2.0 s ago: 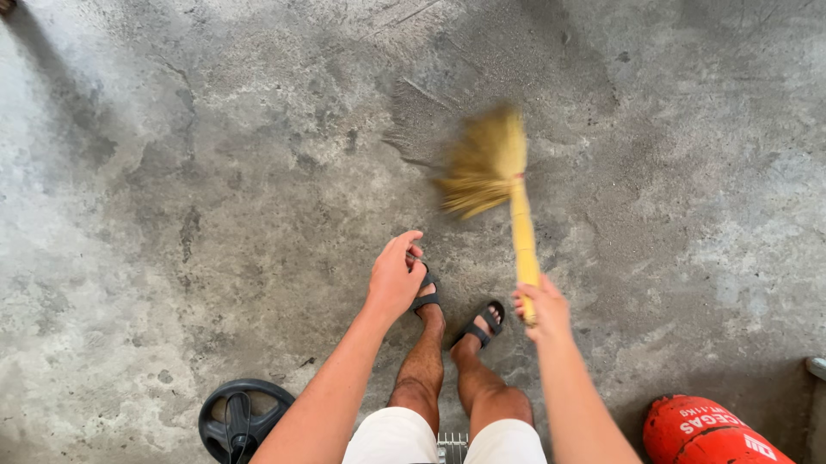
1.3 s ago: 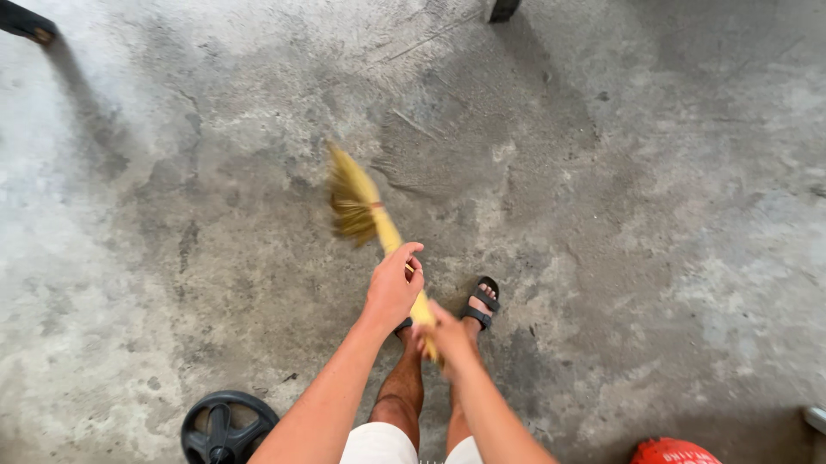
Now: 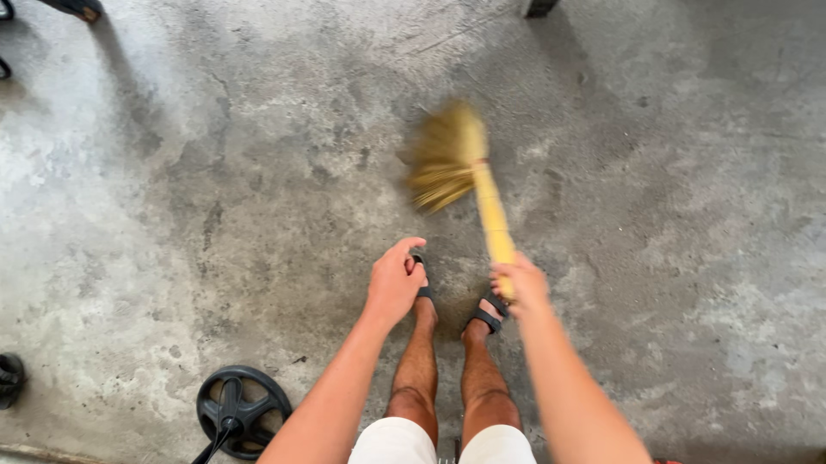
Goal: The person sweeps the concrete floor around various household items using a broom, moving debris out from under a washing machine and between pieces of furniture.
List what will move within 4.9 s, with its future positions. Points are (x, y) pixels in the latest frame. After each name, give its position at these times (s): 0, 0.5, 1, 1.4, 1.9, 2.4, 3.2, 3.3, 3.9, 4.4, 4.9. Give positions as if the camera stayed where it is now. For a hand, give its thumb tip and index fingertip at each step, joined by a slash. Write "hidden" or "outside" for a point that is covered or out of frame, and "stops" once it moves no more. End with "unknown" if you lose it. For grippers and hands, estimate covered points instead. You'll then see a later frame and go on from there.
yellow straw broom: (485, 188) (419, 208) (457, 168) (483, 170) (436, 168) (449, 180) (603, 174) (521, 175) (548, 147) (506, 157) (475, 110)
left hand: (419, 267)/(423, 244) (387, 244)/(391, 221) (354, 230)/(358, 204) (379, 227)/(385, 203) (378, 208)/(382, 183) (414, 208)/(423, 182) (516, 206)/(523, 180) (527, 204)/(534, 177) (530, 196)/(538, 168) (528, 158)/(531, 139) (482, 120)/(487, 101)
right hand: (495, 265)/(498, 256) (475, 350)/(490, 316) (467, 234)/(470, 227) (489, 310)/(519, 278) (449, 226)/(446, 227) (477, 325)/(489, 298) (605, 308)/(610, 285) (562, 331)/(561, 302) (567, 216)/(555, 212) (569, 307)/(559, 282) (498, 172)/(491, 175)

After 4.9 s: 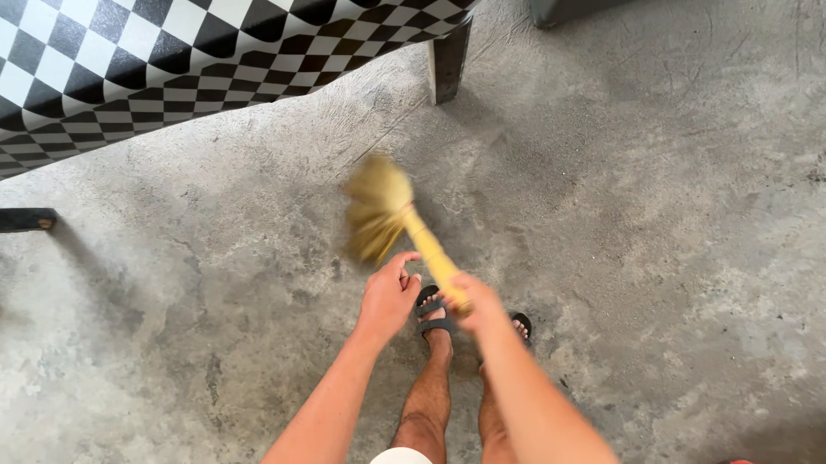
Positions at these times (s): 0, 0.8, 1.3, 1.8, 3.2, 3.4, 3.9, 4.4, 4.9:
yellow straw broom: (416, 228) (360, 218) (541, 181) (447, 185) (491, 170) (498, 141) (582, 4) (497, 4) outside
left hand: (417, 279)/(416, 258) (390, 257)/(389, 228) (419, 254)/(421, 227) (473, 204)/(455, 217) outside outside outside outside outside
right hand: (455, 278)/(450, 279) (418, 280)/(411, 277) (567, 303)/(580, 277) (468, 247)/(463, 237) (547, 279)/(534, 260) (521, 218)/(517, 210) (656, 152)/(644, 141) (516, 18)/(504, 21) (616, 94)/(610, 85)

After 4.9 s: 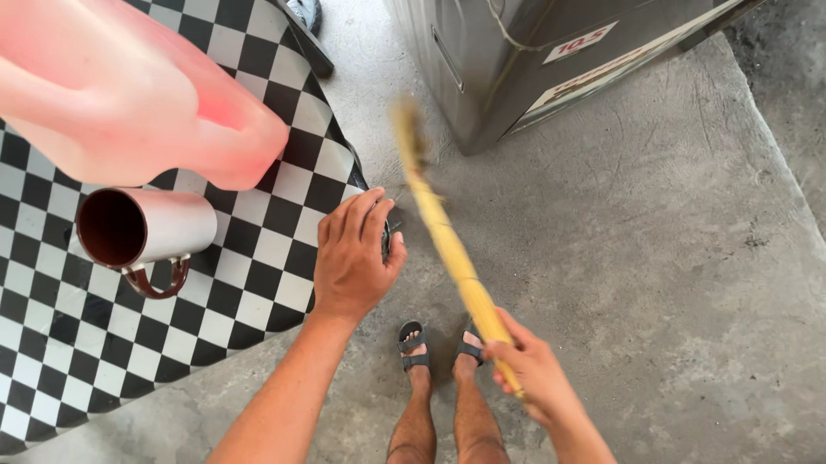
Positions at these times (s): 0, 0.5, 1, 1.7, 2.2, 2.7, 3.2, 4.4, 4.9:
yellow straw broom: (441, 229) (433, 199) (404, 209) (378, 152) (435, 161) (374, 162) (506, 244) (453, 250) (536, 284)
left hand: (395, 234)/(386, 202) (395, 236)/(386, 202) (396, 233)/(377, 194) (397, 233)/(374, 193) (400, 231)/(380, 193) (399, 239)/(383, 199) (400, 240)/(385, 204) (447, 359)/(452, 328) (441, 385)/(447, 369)
right hand: (491, 344)/(494, 309) (473, 258)/(468, 246) (426, 207)/(409, 208) (446, 233)/(436, 216) (463, 225)/(457, 227) (415, 230)/(405, 223) (511, 357)/(526, 335) (504, 324)/(494, 325) (572, 421)/(569, 392)

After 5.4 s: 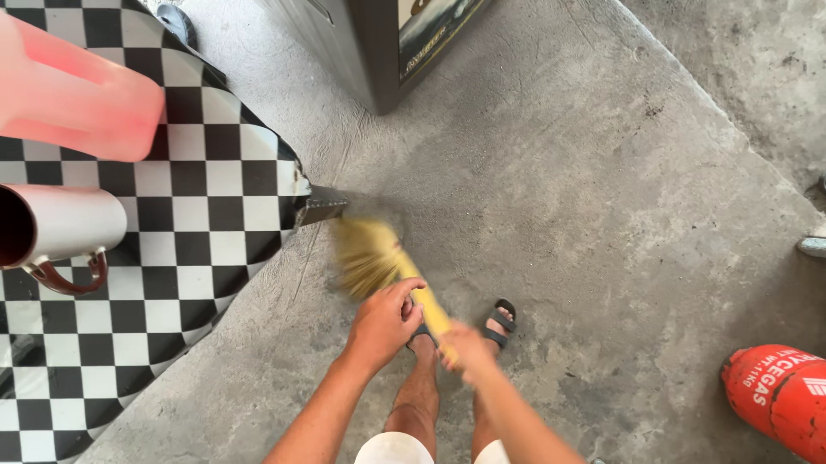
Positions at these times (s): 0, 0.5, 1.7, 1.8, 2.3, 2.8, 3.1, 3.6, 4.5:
yellow straw broom: (405, 268) (523, 220) (580, 227) (556, 247) (463, 340) (554, 232) (486, 287) (482, 288) (461, 283)
left hand: (420, 310)/(422, 286) (482, 324)/(485, 300) (545, 311)/(536, 296) (540, 313)/(532, 298) (481, 336)/(485, 308) (447, 356)/(448, 328) (462, 346)/(454, 341) (477, 342)/(468, 333) (523, 313)/(518, 296)
right hand: (442, 333)/(438, 328) (552, 314)/(556, 290) (616, 334)/(621, 304) (612, 363)/(612, 330) (498, 391)/(495, 383) (577, 306)/(577, 292) (559, 416)/(559, 382) (517, 352)/(513, 345) (524, 366)/(520, 345)

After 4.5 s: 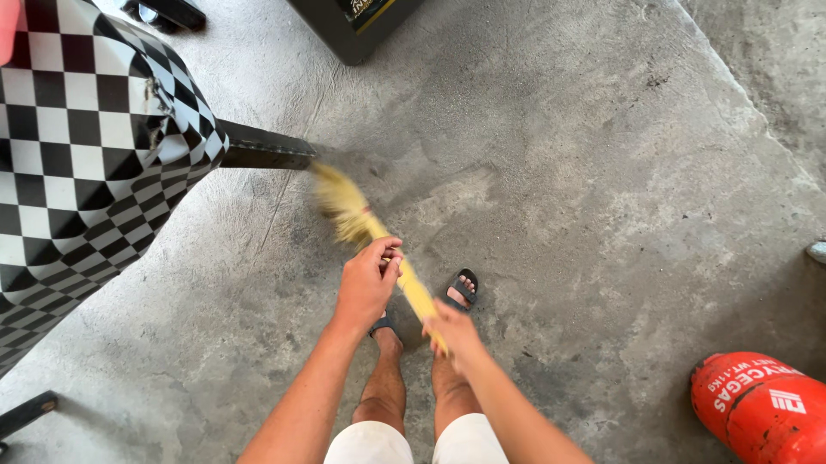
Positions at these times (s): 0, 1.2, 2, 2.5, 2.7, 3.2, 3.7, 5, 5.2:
yellow straw broom: (379, 232) (449, 207) (461, 132) (301, 211) (391, 171) (531, 95) (409, 120) (389, 78) (458, 52)
left hand: (399, 260)/(399, 242) (412, 241)/(417, 223) (318, 227)/(323, 203) (317, 214)/(326, 193) (312, 204)/(321, 183) (326, 177)/(337, 155) (362, 156)/(372, 133) (448, 50)/(466, 27) (444, 40)/(463, 19)
right hand: (428, 321)/(433, 301) (491, 368)/(509, 314) (476, 227)/(484, 205) (362, 308)/(371, 285) (415, 237)/(422, 233) (526, 170)/(541, 156) (425, 270)/(448, 242) (453, 187)/(444, 177) (485, 108)/(477, 111)

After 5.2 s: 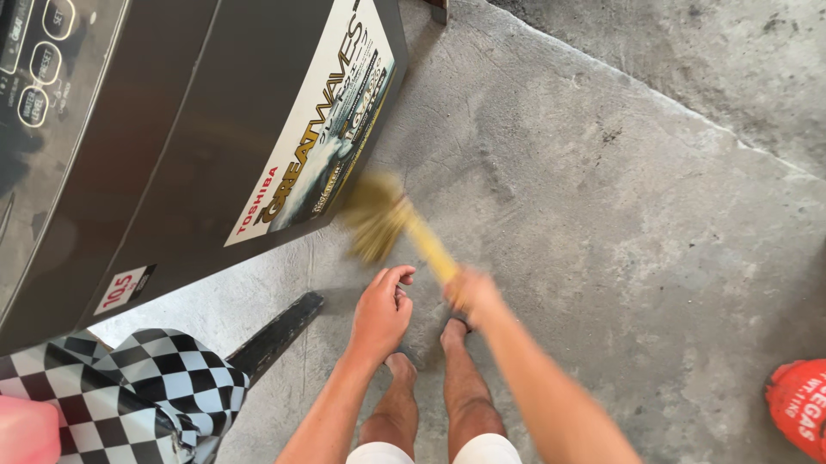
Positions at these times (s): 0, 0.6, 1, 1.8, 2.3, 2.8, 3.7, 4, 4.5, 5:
yellow straw broom: (417, 229) (470, 183) (426, 172) (462, 170) (495, 192) (599, 104) (451, 153) (599, 83) (581, 59) (583, 76)
left hand: (401, 297)/(411, 271) (411, 269)/(416, 245) (403, 258)/(405, 234) (441, 239)/(439, 230) (464, 250)/(461, 240) (491, 239)/(490, 228) (476, 182)/(482, 169) (454, 184)/(460, 172) (460, 155)/(471, 135) (467, 154)/(475, 133)
right hand: (459, 271)/(453, 275) (530, 303)/(537, 269) (478, 208)/(470, 218) (544, 308)/(548, 269) (519, 285)/(529, 263) (588, 191)/(609, 171) (471, 266)/(485, 243) (577, 173)/(603, 155) (531, 219)/(570, 195) (562, 164)/(572, 148)

